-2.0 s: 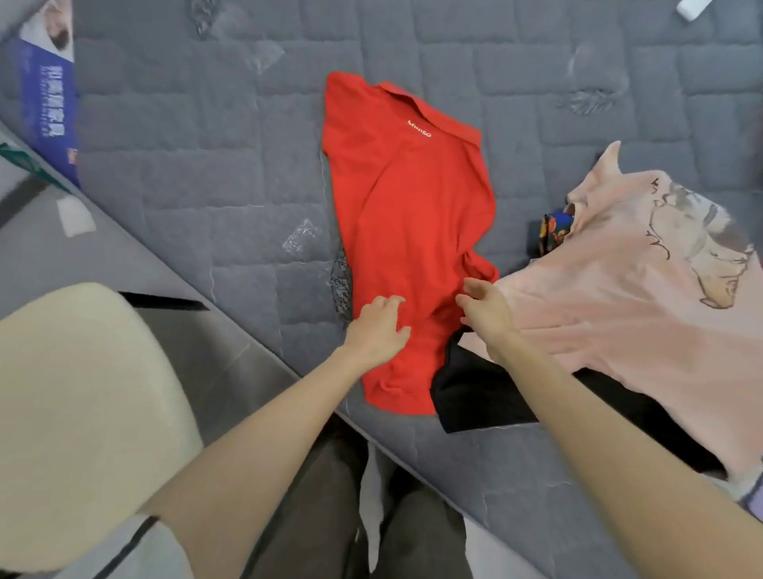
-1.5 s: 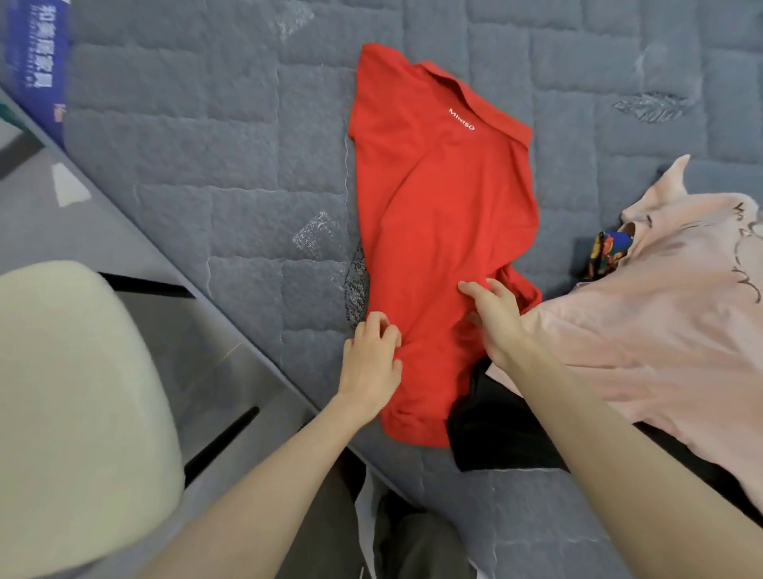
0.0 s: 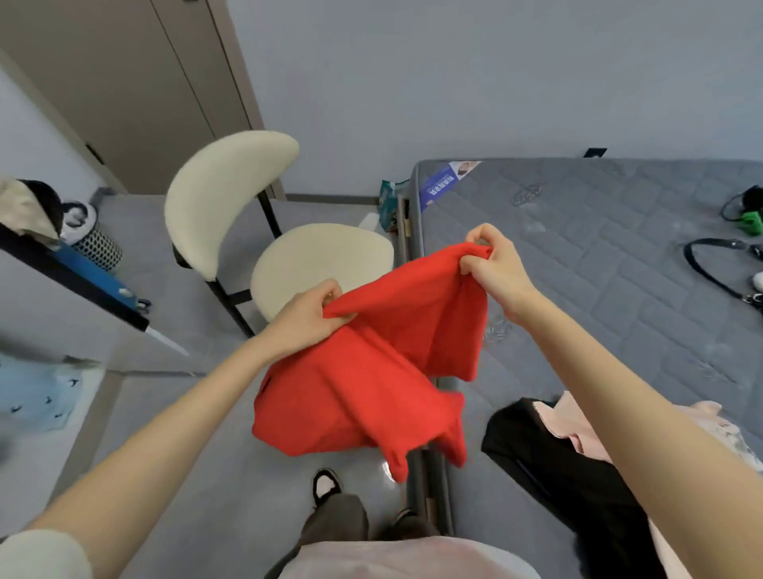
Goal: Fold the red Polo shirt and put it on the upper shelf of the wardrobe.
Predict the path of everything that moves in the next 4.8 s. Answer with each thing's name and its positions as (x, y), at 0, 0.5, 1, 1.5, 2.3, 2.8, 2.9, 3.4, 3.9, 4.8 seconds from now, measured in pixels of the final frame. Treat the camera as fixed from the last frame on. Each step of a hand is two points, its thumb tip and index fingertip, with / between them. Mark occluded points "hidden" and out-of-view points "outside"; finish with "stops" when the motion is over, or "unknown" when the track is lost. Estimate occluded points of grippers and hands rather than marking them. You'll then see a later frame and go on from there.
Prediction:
red polo shirt: (376, 352) (257, 290) (303, 210) (299, 199) (311, 219) (326, 272) (321, 268) (330, 288) (328, 287) (342, 276)
left hand: (356, 312)/(341, 311) (243, 195)/(229, 192) (273, 236)/(250, 163) (228, 146)/(242, 143) (194, 182)/(208, 172) (240, 245)/(242, 256) (241, 248)/(245, 256) (298, 284)/(289, 271) (350, 278)/(337, 269) (350, 277)/(331, 265)
right hand: (469, 267)/(468, 250) (277, 265)/(281, 250) (265, 103)/(254, 109) (326, 186)/(303, 132) (365, 111)/(392, 130) (326, 178)/(331, 185) (319, 184)/(320, 188) (329, 245)/(321, 239) (358, 237)/(360, 234) (366, 203)/(364, 200)

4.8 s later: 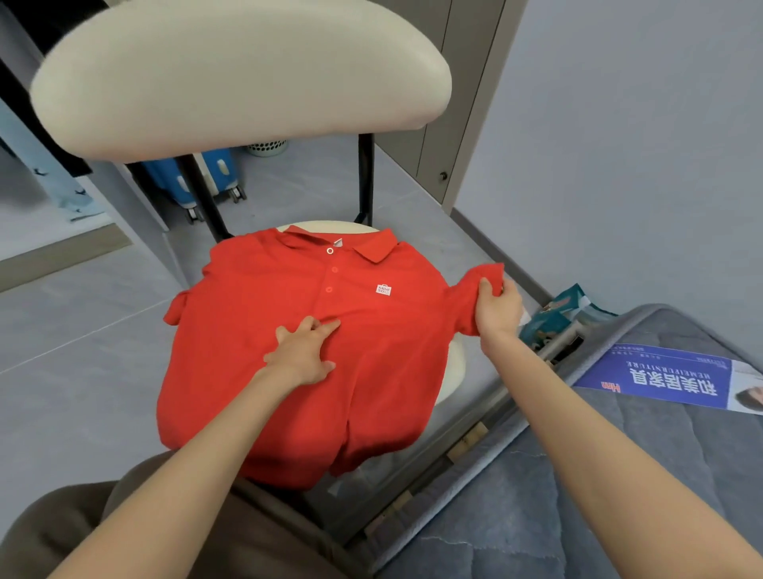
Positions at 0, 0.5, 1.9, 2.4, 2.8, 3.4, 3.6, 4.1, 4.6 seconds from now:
red polo shirt: (334, 346) (296, 351) (300, 346) (309, 342) (321, 337) (300, 334) (295, 348) (287, 377) (305, 374)
left hand: (335, 360)/(336, 315) (214, 321)/(217, 304) (259, 321)/(263, 291) (274, 241)/(282, 218) (301, 240)/(298, 239) (272, 231)/(268, 233) (237, 270)/(237, 266) (216, 303)/(233, 300) (244, 303)/(271, 272)
right hand: (484, 280)/(490, 275) (338, 309)/(335, 305) (340, 275)/(331, 265) (370, 256)/(387, 229) (365, 274)/(399, 244) (371, 262)/(379, 260) (375, 277)/(374, 272) (375, 313)/(378, 321) (370, 322)/(380, 305)

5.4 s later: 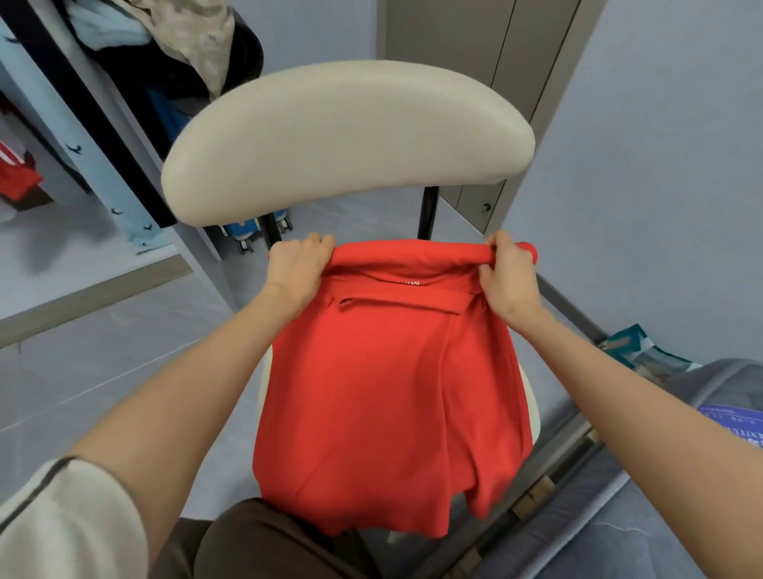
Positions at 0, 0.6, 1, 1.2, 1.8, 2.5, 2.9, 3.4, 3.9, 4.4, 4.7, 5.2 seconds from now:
red polo shirt: (393, 376) (399, 360) (400, 365) (398, 358) (396, 359) (394, 364) (396, 356) (395, 354) (398, 356) (397, 358) (406, 399) (405, 406)
left hand: (303, 256)/(317, 247) (304, 311)/(324, 291) (309, 355)/(314, 337) (303, 302)/(307, 290) (325, 355)/(324, 332) (351, 300)/(350, 270) (338, 297)/(333, 278) (302, 367)/(314, 351) (370, 336)/(374, 302) (381, 339)/(363, 322) (380, 370)/(363, 393) (398, 342)/(360, 318)
right hand: (497, 264)/(489, 252) (491, 322)/(482, 304) (484, 357)/(479, 348) (484, 295)/(484, 289) (479, 335)/(482, 330) (430, 314)/(443, 280) (444, 299)/(446, 283) (481, 391)/(463, 353) (421, 380)/(434, 335) (451, 353)/(441, 314) (449, 325)/(463, 308) (411, 349)/(449, 335)

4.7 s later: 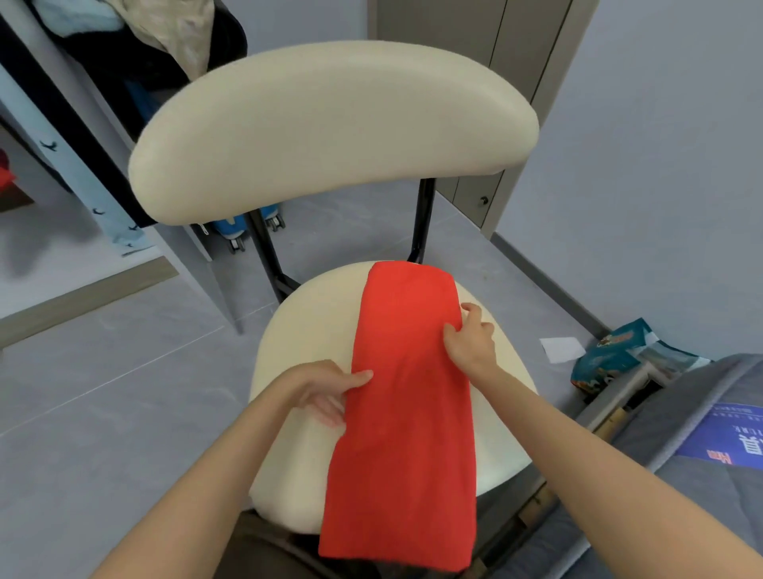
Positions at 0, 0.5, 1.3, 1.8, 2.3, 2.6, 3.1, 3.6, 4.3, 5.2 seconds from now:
red polo shirt: (405, 406) (405, 412) (406, 448) (409, 455) (389, 425) (390, 424) (377, 427) (392, 429) (361, 428) hidden
left hand: (377, 376)/(359, 400) (396, 345)/(354, 320) (378, 417)/(384, 344) (352, 396)/(345, 367) (346, 387)/(317, 379) (356, 409)/(328, 407) (334, 422)/(318, 421) (333, 408)/(301, 391) (317, 394)/(306, 366) unknown
right hand: (449, 325)/(463, 306) (409, 352)/(449, 336) (431, 437)/(418, 362) (469, 379)/(466, 357) (423, 396)/(444, 384) (422, 408)/(445, 410) (403, 420)/(428, 415) (438, 426)/(456, 379) (388, 393)/(408, 356) unknown

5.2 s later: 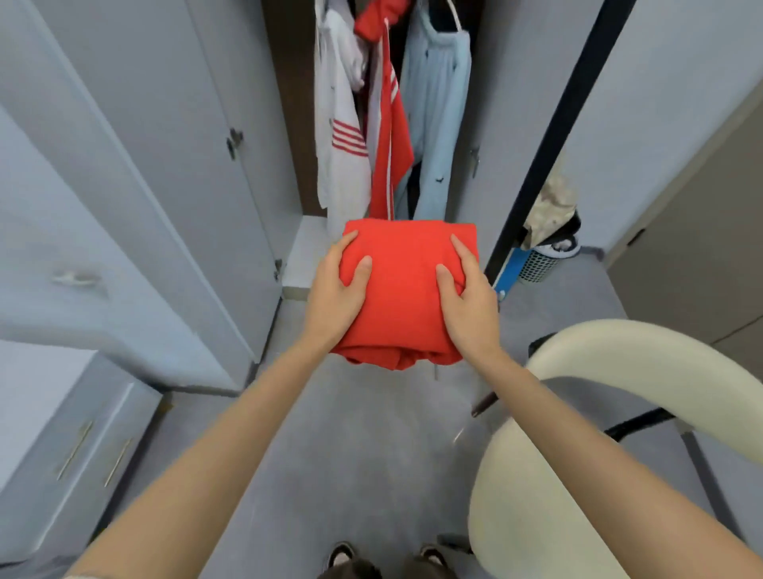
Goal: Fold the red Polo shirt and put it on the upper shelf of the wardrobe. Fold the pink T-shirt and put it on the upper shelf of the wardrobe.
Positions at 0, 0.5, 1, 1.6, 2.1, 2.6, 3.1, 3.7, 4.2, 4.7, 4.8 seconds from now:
red polo shirt: (403, 293) (354, 19) outside outside outside outside outside outside outside hidden hidden
left hand: (366, 256)/(355, 231) outside outside outside outside outside outside outside (443, 75)/(469, 47) (418, 362)/(468, 364) (402, 462)/(454, 479)
right hand: (441, 264)/(453, 234) outside outside outside outside outside outside outside (479, 106)/(477, 88) (391, 516)/(414, 495) outside

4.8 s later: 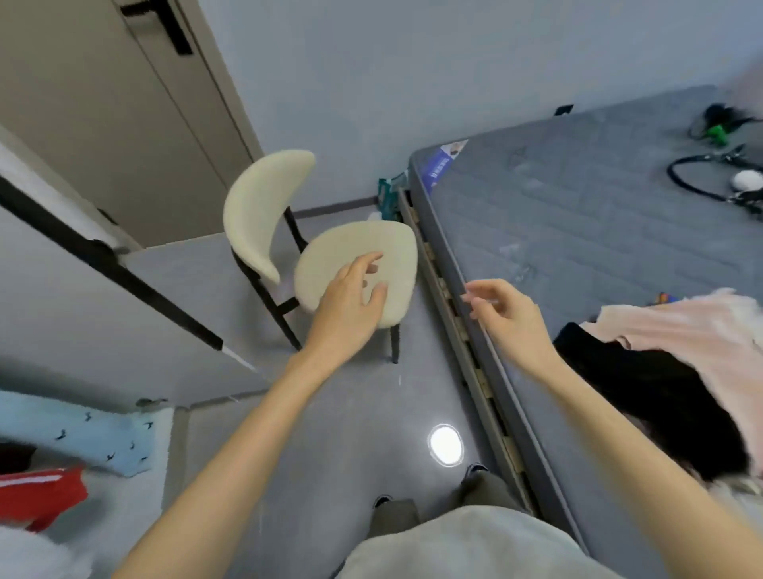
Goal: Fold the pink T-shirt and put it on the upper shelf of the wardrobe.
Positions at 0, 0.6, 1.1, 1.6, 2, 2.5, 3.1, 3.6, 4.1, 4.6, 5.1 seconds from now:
pink T-shirt with cartoon print: (703, 346) (703, 346) (703, 346) (723, 352) (732, 328) (581, 296) (405, 229) (438, 199) (574, 117) (583, 160) (545, 233)
left hand: (381, 279)/(381, 249) (673, 332)/(673, 317) (669, 346)/(669, 331) (651, 338)/(641, 337) (657, 295)/(656, 298) (548, 288)/(542, 265) (336, 171)/(350, 161) (378, 137)/(387, 141) (532, 49)/(541, 38) (509, 137)/(521, 127) (457, 238)/(460, 242)
right hand: (475, 299)/(463, 289) (754, 416)/(743, 399) (737, 414)/(750, 406) (751, 413)/(751, 421) outside (693, 245)/(689, 247) (476, 162)/(465, 160) (529, 160)/(525, 169) (712, 54)/(697, 56) (640, 177)/(640, 175) (553, 304)/(540, 304)

